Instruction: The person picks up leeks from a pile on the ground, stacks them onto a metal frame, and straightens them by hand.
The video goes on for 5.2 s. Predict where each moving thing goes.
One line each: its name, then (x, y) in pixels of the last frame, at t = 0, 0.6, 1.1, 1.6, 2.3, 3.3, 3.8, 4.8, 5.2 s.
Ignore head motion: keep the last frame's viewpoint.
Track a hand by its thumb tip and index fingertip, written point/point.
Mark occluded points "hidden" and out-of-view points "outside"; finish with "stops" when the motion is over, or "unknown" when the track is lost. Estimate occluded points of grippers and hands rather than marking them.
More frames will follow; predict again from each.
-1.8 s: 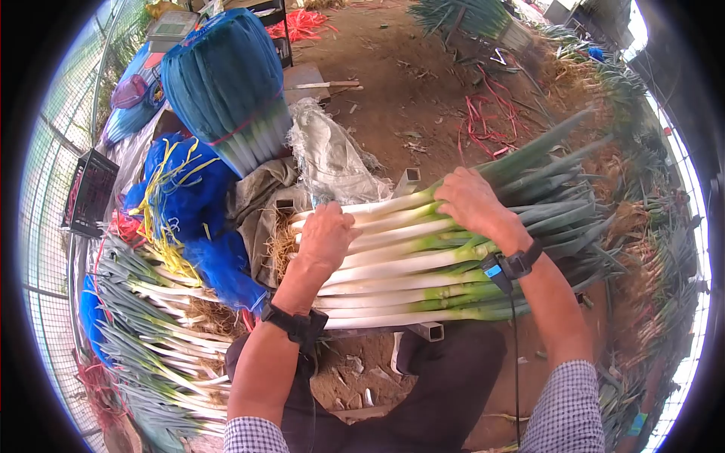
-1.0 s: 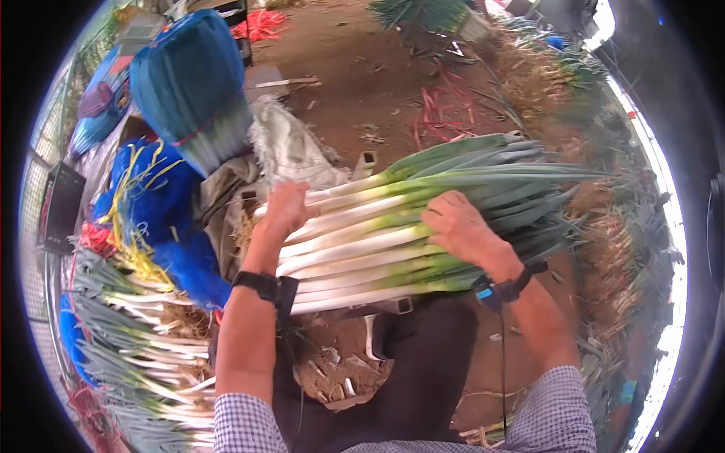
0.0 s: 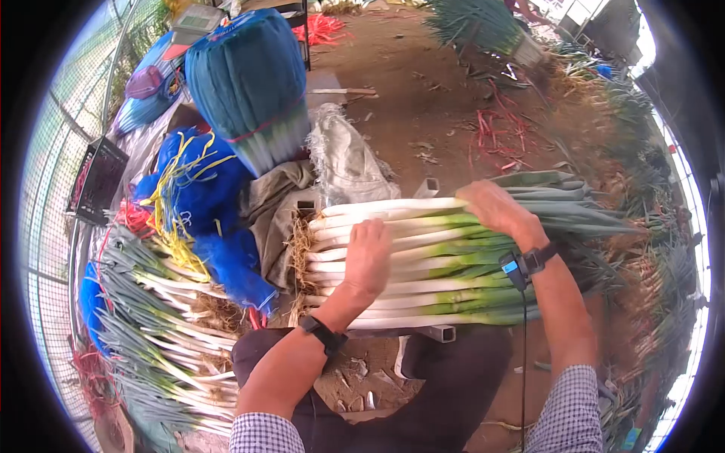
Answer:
left hand: (382, 244)/(388, 229) (341, 218)/(348, 203) (324, 225)/(330, 220) (325, 226)/(329, 225) (331, 214)/(331, 219) (328, 211)/(327, 215) (327, 217)/(327, 216) (384, 214)/(372, 210) (387, 238)/(380, 230)
right hand: (474, 204)/(466, 196) (459, 203)/(450, 195) (457, 199)/(452, 197) (465, 211)/(460, 201) (449, 211)/(450, 202) (487, 196)/(492, 192) (459, 216)/(457, 210) (453, 217)/(453, 202) (453, 215)/(452, 199)

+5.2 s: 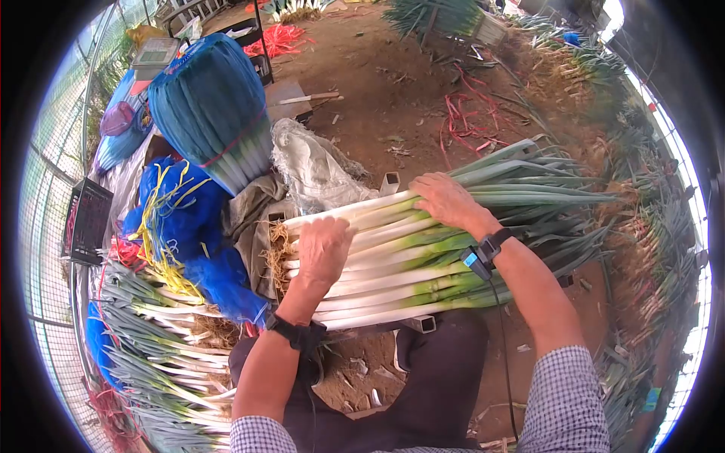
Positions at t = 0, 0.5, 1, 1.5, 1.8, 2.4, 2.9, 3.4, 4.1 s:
left hand: (354, 238)/(346, 231) (348, 234)/(341, 223) (347, 232)/(329, 208) stops
right hand: (417, 205)/(415, 190) (415, 212)/(415, 193) (450, 206)/(453, 179) (489, 201)/(482, 167) (482, 160)/(492, 162) (436, 237)/(437, 227) (421, 253)/(441, 232) (473, 192)/(481, 175) (477, 171)/(488, 171)

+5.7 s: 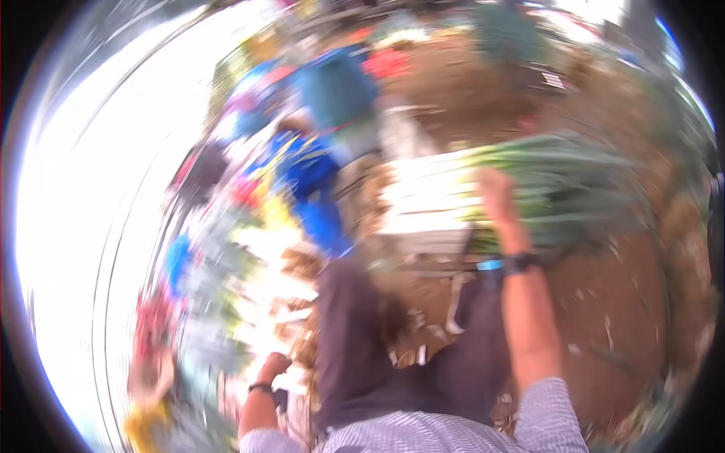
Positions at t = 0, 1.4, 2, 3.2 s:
small bunch of leeks: hidden (260, 335) (248, 334) (352, 156)
left hand: (292, 361)/(287, 360) (278, 326)/(275, 327) (272, 336)/(278, 331) (359, 348)/(371, 336)
right hand: (479, 177)/(483, 185) (465, 180)/(467, 172) (346, 193)/(348, 195) (338, 108)/(316, 110)

